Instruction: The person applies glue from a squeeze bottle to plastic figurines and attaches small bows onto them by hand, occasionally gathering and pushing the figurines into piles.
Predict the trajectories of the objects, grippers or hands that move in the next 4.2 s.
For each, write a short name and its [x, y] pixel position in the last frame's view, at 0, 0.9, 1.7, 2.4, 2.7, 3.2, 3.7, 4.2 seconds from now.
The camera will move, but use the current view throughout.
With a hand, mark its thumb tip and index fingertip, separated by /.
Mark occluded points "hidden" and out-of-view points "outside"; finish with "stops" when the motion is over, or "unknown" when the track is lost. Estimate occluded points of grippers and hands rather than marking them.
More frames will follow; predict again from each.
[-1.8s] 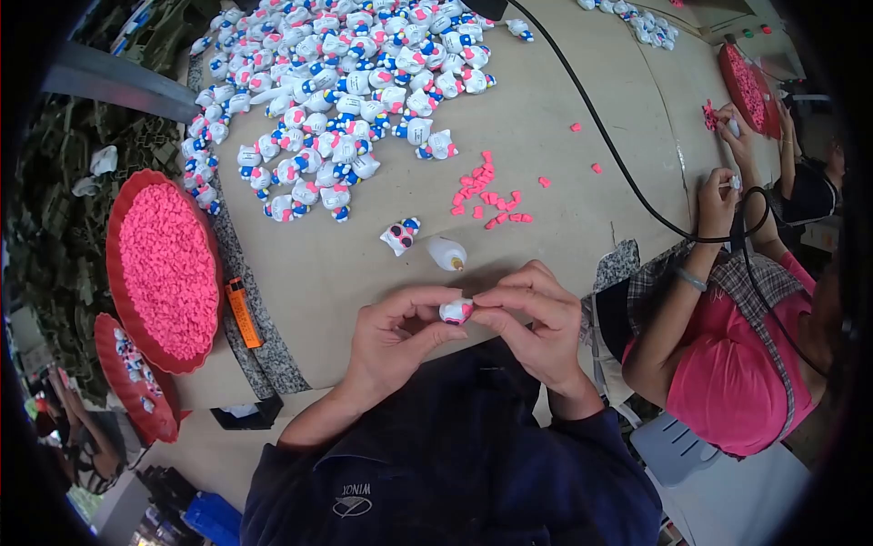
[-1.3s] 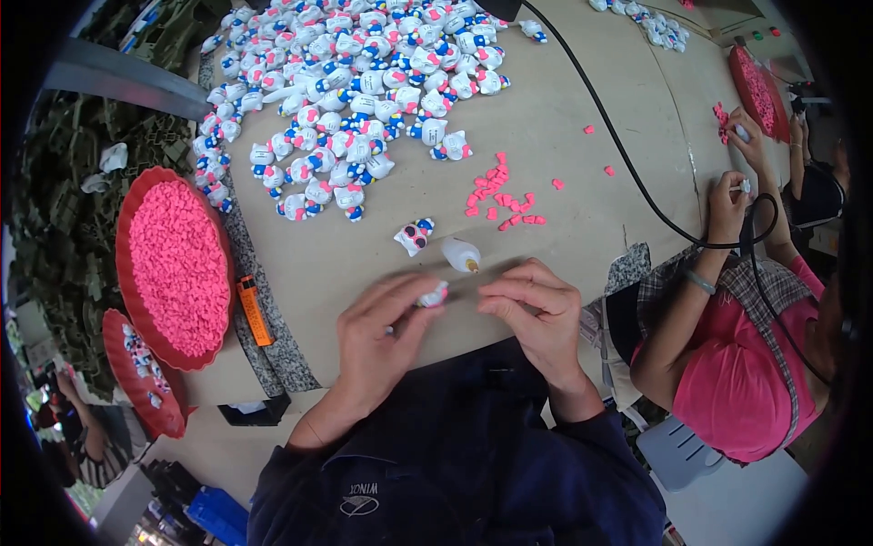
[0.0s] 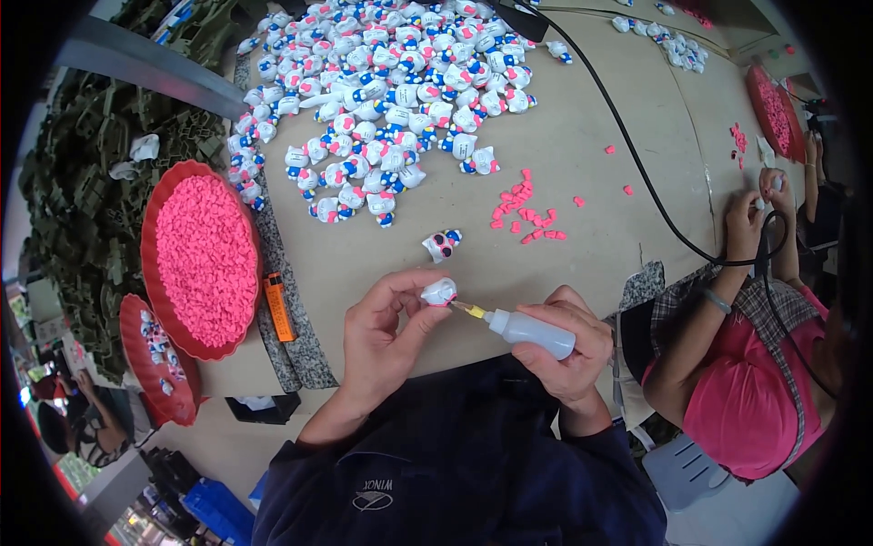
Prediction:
glue squeeze bottle: [532, 332] [529, 326] [488, 270] [488, 270] [488, 270] [488, 270] [564, 307] [539, 340]
white cat figurine with sunglasses: [438, 291] [442, 292] [446, 327] [484, 326] [482, 325] [382, 240] [374, 235] [374, 235]
white cat figurine with sunglasses: [442, 244] [442, 244] [442, 244] [442, 244] [442, 244] [442, 244] [470, 272] [453, 297]
left hand: [443, 314]/[436, 275] [445, 313]/[440, 277] [446, 347]/[444, 312] [477, 343]/[485, 311] [476, 337]/[486, 308] [436, 281]/[412, 244] [464, 288]/[465, 254] [465, 312]/[463, 282]
right hand: [504, 346]/[524, 305] [507, 338]/[521, 302] [520, 281]/[532, 257] [499, 328]/[506, 314] [495, 327]/[499, 316] [487, 300]/[509, 266] [538, 320]/[565, 282] [511, 362]/[531, 312]

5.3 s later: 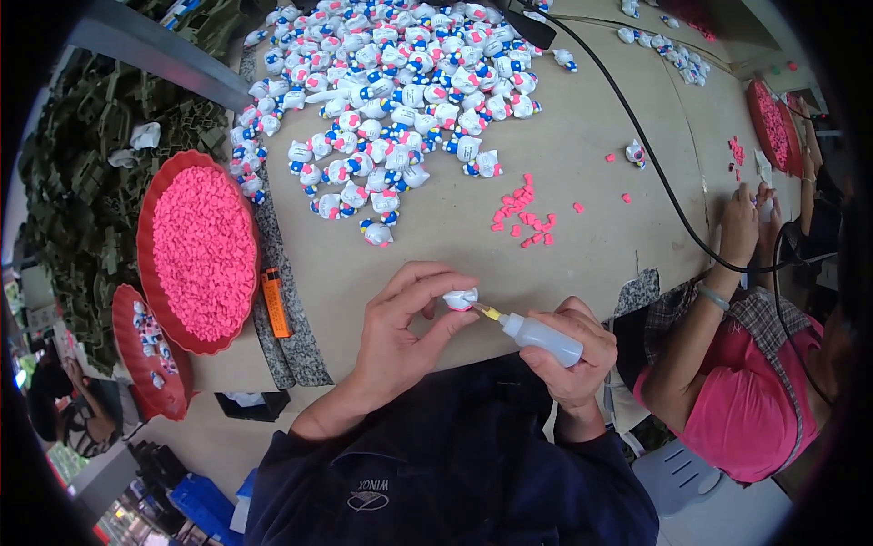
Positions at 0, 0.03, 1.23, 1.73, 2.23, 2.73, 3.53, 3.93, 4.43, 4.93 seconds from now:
glue squeeze bottle: [543, 337] [544, 338] [493, 271] [493, 271] [493, 271] [493, 271] [507, 264] [495, 268] [512, 269] [493, 274]
white cat figurine with sunglasses: [377, 233] [377, 233] [377, 233] [377, 233] [377, 233] [377, 233] [377, 233] [377, 233] [276, 275] hidden
white cat figurine with sunglasses: [460, 298] [459, 298] [479, 323] [484, 330] [464, 335] [450, 243] [185, 329] [128, 324] hidden hidden
left hand: [470, 316]/[470, 281] [470, 316]/[470, 280] [483, 340]/[477, 310] [487, 348]/[480, 317] [462, 343]/[461, 315] [452, 275]/[441, 227] [189, 331]/[185, 321] [161, 329]/[148, 321] [286, 272]/[262, 260] [196, 300]/[184, 292]
right hand: [516, 352]/[534, 312] [516, 351]/[535, 312] [521, 316]/[520, 304] [507, 330]/[510, 316] [496, 332]/[500, 323] [497, 298]/[521, 262] [501, 273]/[511, 245] [490, 278]/[503, 251] [503, 279]/[513, 252] [490, 282]/[502, 256]

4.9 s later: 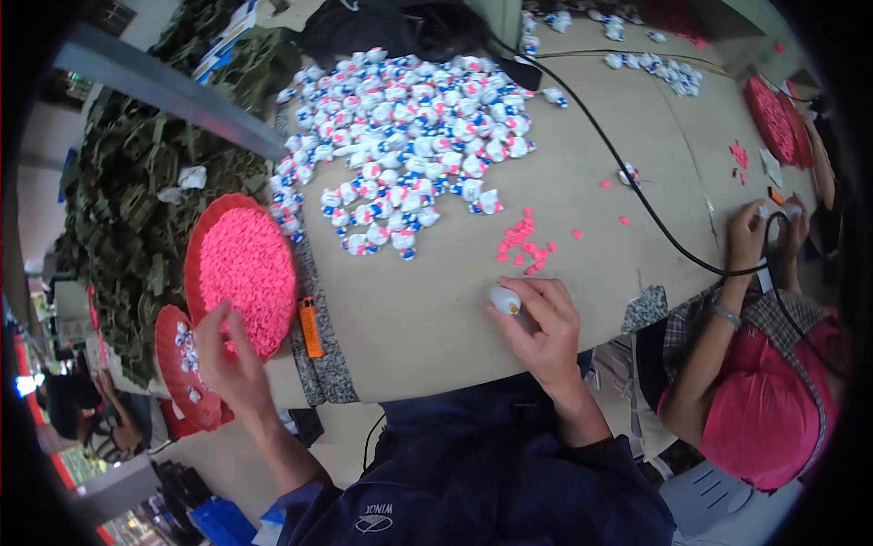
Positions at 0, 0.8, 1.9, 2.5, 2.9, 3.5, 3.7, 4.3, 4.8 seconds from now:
glue squeeze bottle: [505, 299] [613, 337] [558, 353] [555, 354] [557, 332] [489, 303] stops
white cat figurine with sunglasses: [628, 175] [594, 233] [484, 320] [486, 318] [470, 327] [467, 347] [474, 347] [489, 352] [434, 367]
small pink bow: hidden hidden hidden hidden [532, 270] [525, 261] [521, 312] [501, 354] [451, 367]
left hand: [243, 316]/[232, 308] [584, 248]/[594, 221] [495, 338]/[497, 310] [497, 336]/[498, 309] [480, 350]/[481, 316] [468, 367]/[463, 336] [480, 367]/[473, 336] [492, 372]/[491, 341] [435, 379]/[427, 346]
right hand: [504, 308]/[513, 283] [575, 342]/[595, 315] [535, 369]/[554, 331] [535, 368]/[551, 331] [535, 346]/[555, 309] [545, 280]/[543, 266] [532, 314]/[532, 304] [507, 355]/[508, 341] [531, 347]/[531, 334]

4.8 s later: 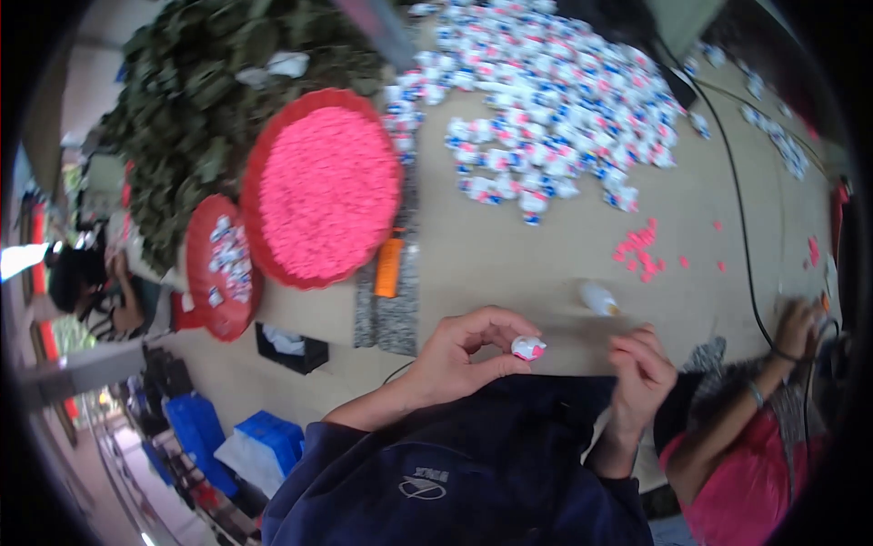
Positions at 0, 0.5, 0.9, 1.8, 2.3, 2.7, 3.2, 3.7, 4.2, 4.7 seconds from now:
glue squeeze bottle: [597, 298] [597, 298] [610, 309] [679, 318] [681, 310] [684, 308] [681, 311] [686, 311] [695, 320] [683, 350]
bunch of white and blue figurines: hidden hidden hidden hidden [744, 122] [722, 210] [710, 210] [695, 214] [710, 220] [710, 220]
left hand: [512, 358]/[517, 321] [212, 266]/[202, 260] [676, 149]/[686, 134] [729, 18]/[721, 2] [747, 123]/[733, 100] [749, 207]/[727, 174] [680, 43]/[665, 30] [722, 197]/[706, 173] [685, 260]/[678, 236] [609, 321]/[621, 288]
right hand: [605, 352]/[612, 340] [578, 320]/[616, 282] [583, 301]/[599, 281] [644, 316]/[667, 306] [649, 311]/[670, 301] [652, 308]/[673, 298] [650, 312]/[671, 300] [657, 308]/[677, 296] [669, 310]/[687, 300] [655, 347]/[685, 325]

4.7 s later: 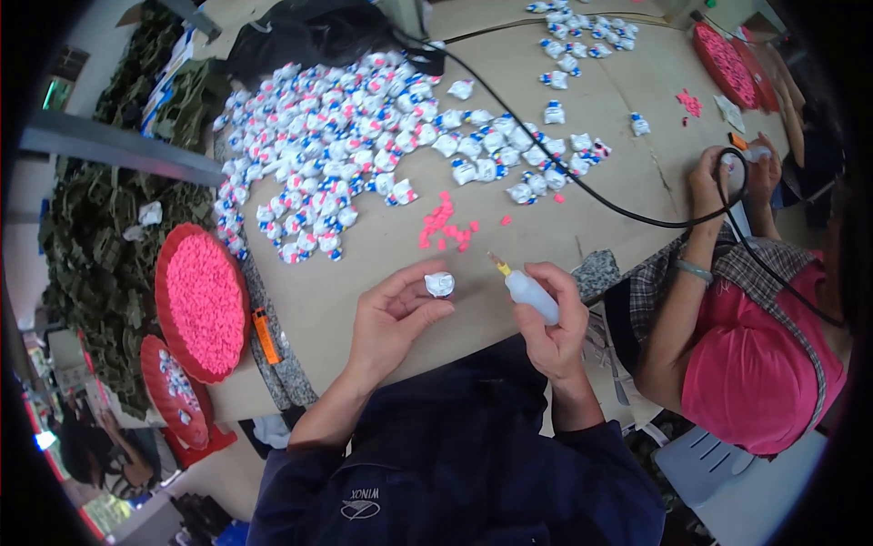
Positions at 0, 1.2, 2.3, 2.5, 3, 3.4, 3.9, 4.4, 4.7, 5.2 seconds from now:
glue squeeze bottle: [531, 293] [480, 330] [425, 278] [425, 278] [425, 278] [425, 278] [425, 278] [425, 278] [425, 278] [446, 287]
white and blue cat figurine: [439, 284] [413, 302] [401, 331] [412, 329] [428, 330] [428, 333] [430, 333] [426, 329] [405, 313] hidden
small pink bow: [506, 220] [506, 220] [506, 220] [505, 220] [440, 321] [436, 333] [434, 333] [432, 332] [412, 315] hidden
left hand: [445, 305]/[443, 269] [419, 317]/[412, 290] [405, 345]/[395, 319] [415, 347]/[408, 319] [437, 347]/[427, 319] [440, 351]/[434, 321] [438, 347]/[432, 317] [432, 343]/[429, 316] [408, 323]/[405, 300] [376, 256]/[376, 232]
right hand: [511, 303]/[532, 267] [467, 340]/[473, 306] [445, 288]/[448, 265] [513, 234]/[511, 220] [460, 328]/[453, 314] [452, 335]/[448, 320] [448, 332]/[446, 321] [442, 328]/[445, 323] [444, 327]/[447, 310] [443, 297]/[445, 268]

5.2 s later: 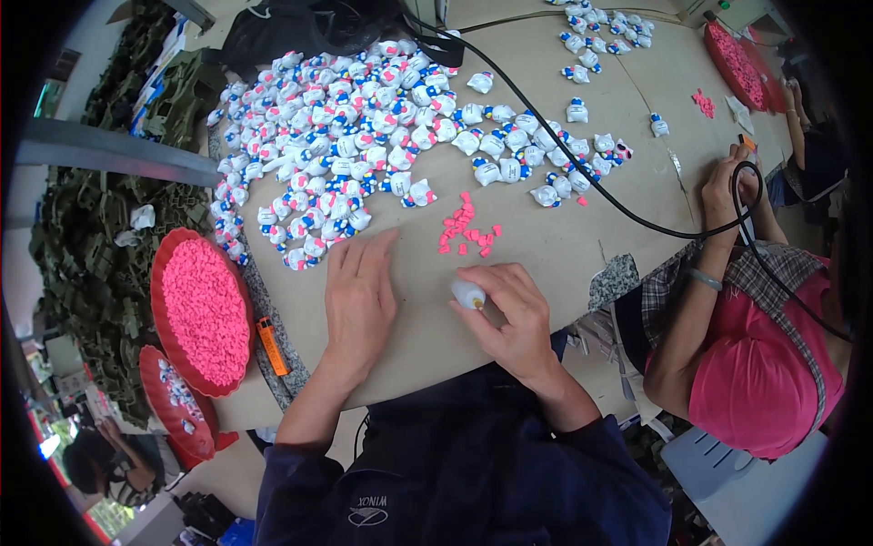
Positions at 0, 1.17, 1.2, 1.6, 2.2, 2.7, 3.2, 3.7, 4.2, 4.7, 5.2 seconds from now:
glue squeeze bottle: [469, 293] [525, 329] [525, 329] [528, 329] [525, 327] [442, 284] [441, 283] [441, 283] [441, 283] [502, 290] [528, 319]
white and blue cat figurine: [486, 172] [442, 293] [443, 293] [443, 292] [441, 295] [415, 330] [432, 331] [447, 336] [390, 295] [378, 284] [364, 273]
white and blue cat figurine: [468, 142] [468, 142] [468, 142] [468, 142] [468, 142] [468, 142] [468, 142] [468, 142] [468, 142] [450, 217] [430, 302]
small pink bow: hidden hidden hidden hidden [490, 251] [490, 251] [487, 256] [460, 340] [401, 291] hidden hidden
left hand: [391, 259]/[392, 234] [445, 308]/[442, 277] [446, 309]/[443, 278] [448, 309]/[444, 276] [445, 311]/[442, 281] [419, 345]/[413, 315] [437, 346]/[433, 316] [450, 350]/[449, 319] [403, 312]/[393, 284] [467, 150]/[476, 126] [431, 312]/[427, 282]
right hand: [463, 302]/[468, 274] [500, 341]/[513, 304] [500, 341]/[512, 305] [504, 338]/[514, 305] [502, 337]/[514, 303] [449, 302]/[453, 274] [499, 266]/[497, 255] [468, 333]/[468, 322] [464, 317]/[469, 299] [484, 304]/[497, 269] [509, 328]/[529, 286]

